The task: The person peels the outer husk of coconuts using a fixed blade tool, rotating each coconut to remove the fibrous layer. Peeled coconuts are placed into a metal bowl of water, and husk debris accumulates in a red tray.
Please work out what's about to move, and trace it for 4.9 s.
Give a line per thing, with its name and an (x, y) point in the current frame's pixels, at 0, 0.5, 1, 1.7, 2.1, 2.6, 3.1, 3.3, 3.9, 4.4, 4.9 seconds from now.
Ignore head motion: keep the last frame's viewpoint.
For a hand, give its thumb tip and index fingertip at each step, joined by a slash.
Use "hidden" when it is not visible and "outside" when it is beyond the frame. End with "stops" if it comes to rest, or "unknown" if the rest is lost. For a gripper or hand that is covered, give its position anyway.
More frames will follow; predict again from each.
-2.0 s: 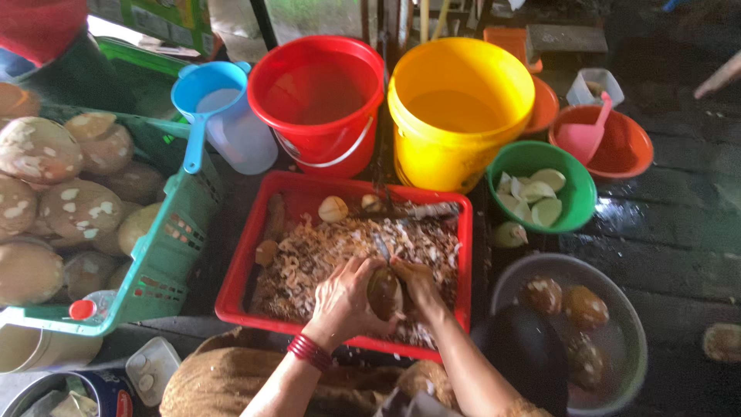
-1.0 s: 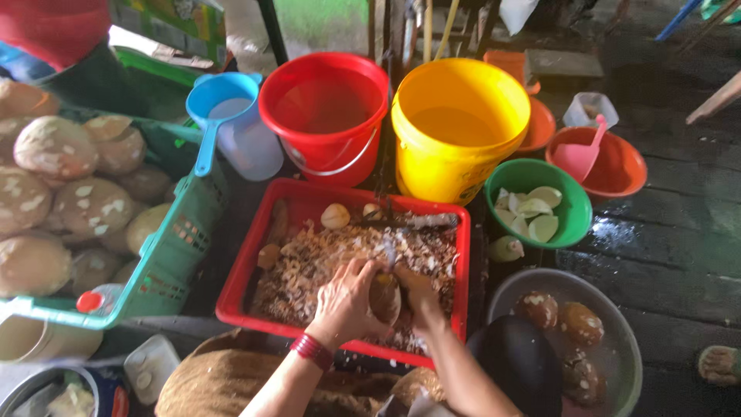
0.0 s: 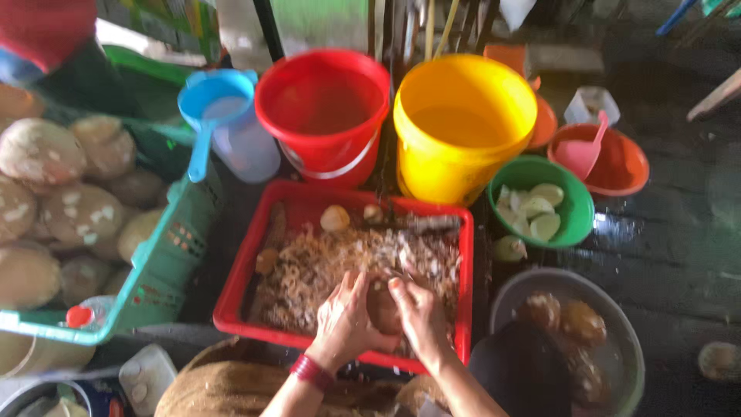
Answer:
small peeling knife: (399, 275) (402, 263) (389, 282) (388, 261) (389, 264) (370, 299) (376, 290) (385, 260) (382, 285) (374, 294) (398, 257)
left hand: (397, 336)/(381, 270) (397, 340)/(378, 270) (394, 331)/(378, 273) (391, 340)/(384, 272) (398, 340)/(378, 272) (398, 338)/(381, 274) (395, 329)/(375, 261) (394, 339)/(379, 270) (399, 329)/(393, 275) (394, 318)/(380, 265) (397, 340)/(383, 274)
right hand: (395, 278)/(385, 273) (415, 276)/(399, 277) (394, 281)/(386, 276) (400, 263)/(392, 265) (396, 270)/(385, 271) (392, 287)/(390, 283) (403, 288)/(402, 272) (396, 271)/(381, 289) (395, 296)/(390, 284) (399, 288)/(394, 282) (401, 280)/(391, 273)

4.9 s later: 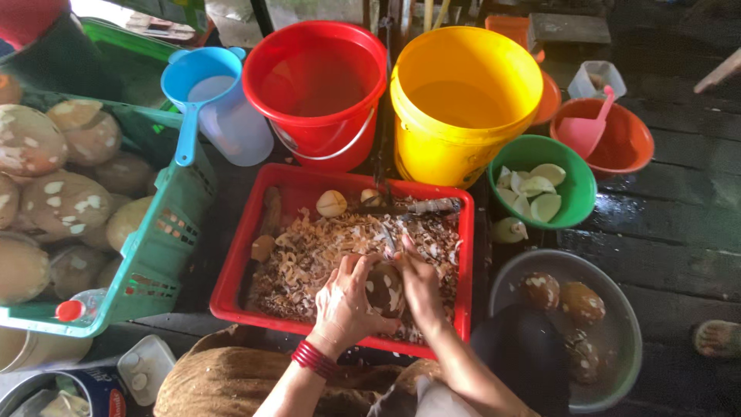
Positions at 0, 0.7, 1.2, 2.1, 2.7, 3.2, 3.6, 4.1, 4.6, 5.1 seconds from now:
brown shelled coconut: (382, 288) (379, 291) (380, 285) (369, 291) (372, 278) (372, 289) (382, 286) (371, 286) (367, 283) (366, 291)
small peeling knife: (391, 243) (384, 245) (405, 239) (370, 272) (384, 245) (390, 258) (388, 247) (389, 252) (370, 264) (362, 290)
left hand: (391, 325)/(376, 261) (389, 328)/(378, 257) (396, 322)/(379, 256) (388, 305)/(378, 260) (390, 309)/(374, 255) (386, 307)/(372, 254) (390, 314)/(378, 254) (388, 310)/(373, 248) (393, 311)/(375, 258) (383, 298)/(367, 248)
right hand: (394, 266)/(384, 259) (391, 260)/(379, 261) (404, 261)/(398, 256) (389, 273)/(385, 275) (387, 259)/(381, 271) (384, 256)/(386, 275) (401, 245)/(385, 256) (388, 262)/(384, 258) (385, 275)/(383, 281) (388, 275)/(383, 260)

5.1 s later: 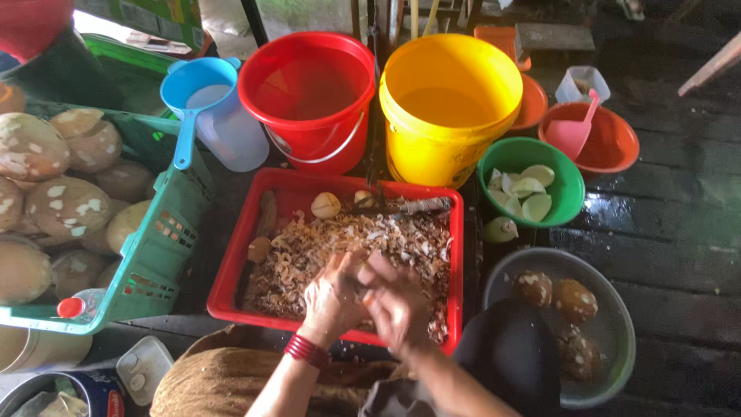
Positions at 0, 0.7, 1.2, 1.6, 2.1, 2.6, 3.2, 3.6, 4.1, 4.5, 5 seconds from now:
small peeling knife: (357, 285) (343, 272) (378, 237) (354, 285) (373, 241) (373, 248) (382, 233) (384, 238) (362, 275) (387, 239) (383, 242)
left hand: (378, 292)/(361, 244) (382, 299)/(356, 252) (381, 315)/(371, 253) (379, 293)/(363, 250) (380, 317)/(366, 254) (383, 302)/(366, 251) (385, 317)/(370, 250) (383, 310)/(367, 254) (388, 304)/(364, 252) (380, 312)/(366, 255) (386, 318)/(369, 255)
right hand: (382, 270)/(377, 255) (366, 274)/(368, 271) (385, 254)/(377, 250) (374, 282)/(370, 272) (387, 260)/(372, 259) (379, 264)/(370, 260) (395, 243)/(385, 244) (384, 260)/(375, 249) (372, 264)/(373, 262) (400, 246)/(395, 239) (381, 255)/(373, 255)

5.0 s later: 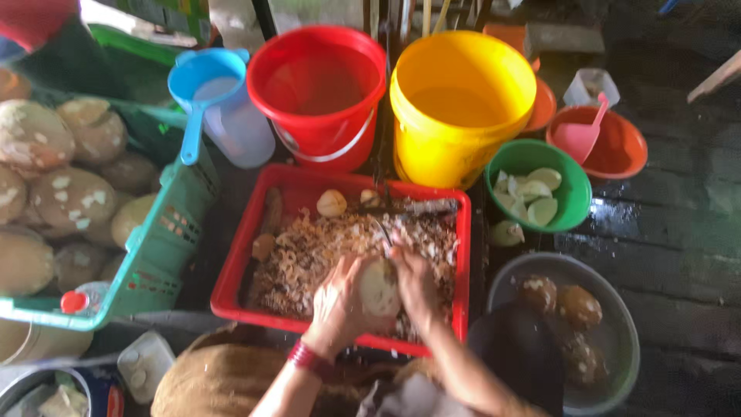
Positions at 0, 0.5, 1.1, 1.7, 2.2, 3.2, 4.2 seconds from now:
brown shelled coconut: (376, 287) (376, 270) (367, 278) (372, 270) (381, 285) (370, 262) (377, 278)
small peeling knife: (388, 239) (391, 229) (351, 270) (381, 252) (419, 235) (358, 258) (415, 229)
left hand: (390, 316)/(374, 252) (388, 307)/(373, 243) (386, 291)/(371, 247) (389, 300)/(367, 234) (391, 302)/(369, 253) (384, 280)/(365, 243) (398, 318)/(376, 251)
right hand: (386, 252)/(378, 252) (404, 242)/(392, 237) (371, 270)/(370, 251) (398, 253)/(392, 258) (402, 243)/(395, 236) (380, 271)/(379, 253) (419, 250)/(410, 239)

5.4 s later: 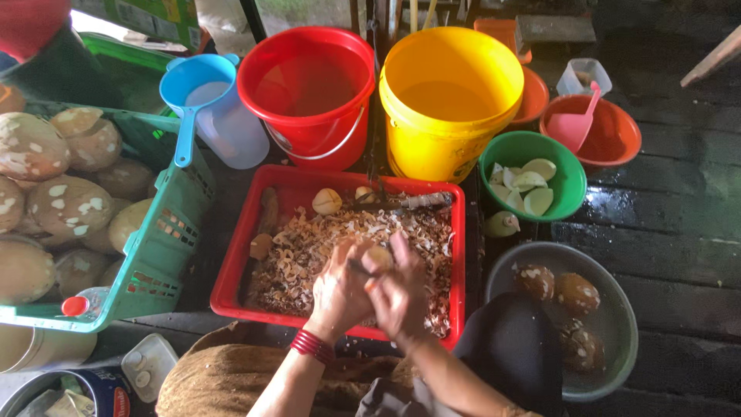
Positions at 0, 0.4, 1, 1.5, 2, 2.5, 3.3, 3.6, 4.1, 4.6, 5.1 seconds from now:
brown shelled coconut: (370, 271) (374, 275) (373, 282) (368, 298) (366, 294) (363, 285) (368, 289) (361, 283) (362, 282) (373, 290) (362, 276)
small peeling knife: (361, 270) (393, 237) (385, 251) (408, 242) (382, 248) (376, 242) (372, 245) (377, 266) (374, 258) (374, 249) (373, 238)
left hand: (388, 290)/(369, 240) (386, 305)/(370, 247) (388, 312)/(364, 251) (375, 334)/(369, 257) (380, 325)/(363, 262) (381, 301)/(362, 257) (377, 323)/(368, 256) (382, 309)/(353, 243) (385, 316)/(355, 251) (378, 323)/(368, 257) (382, 308)/(357, 245)
right hand: (377, 275)/(376, 261) (396, 256)/(383, 252) (390, 257)/(387, 246) (417, 255)/(408, 251) (403, 260)/(382, 255) (383, 254)/(375, 258) (384, 259)/(373, 265) (387, 272)/(384, 279) (381, 269)/(374, 268) (385, 253)/(377, 274) (377, 254)/(375, 270)

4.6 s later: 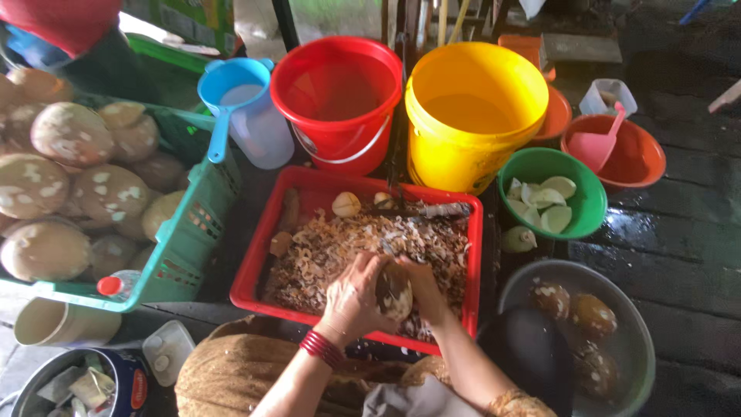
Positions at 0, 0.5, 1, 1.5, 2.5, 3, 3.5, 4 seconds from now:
brown shelled coconut: (389, 291) (379, 276) (376, 283) (387, 287) (378, 278) (391, 284) (387, 284) (379, 282)
small peeling knife: (390, 250) (391, 239) (388, 255) (397, 244) (384, 247) (411, 243) (398, 242) (366, 269)
left hand: (392, 324)/(386, 257) (397, 309)/(375, 245) (395, 306)/(380, 248) (395, 321)/(387, 255) (399, 290)/(384, 255) (397, 316)/(394, 252) (398, 320)/(381, 257) (402, 297)/(379, 253)
right hand: (401, 255)/(392, 275) (395, 255)/(391, 272) (384, 256)/(382, 261) (410, 255)/(399, 261) (384, 259)/(382, 260) (412, 252)/(405, 250) (400, 253)/(392, 264) (396, 264)/(394, 269)

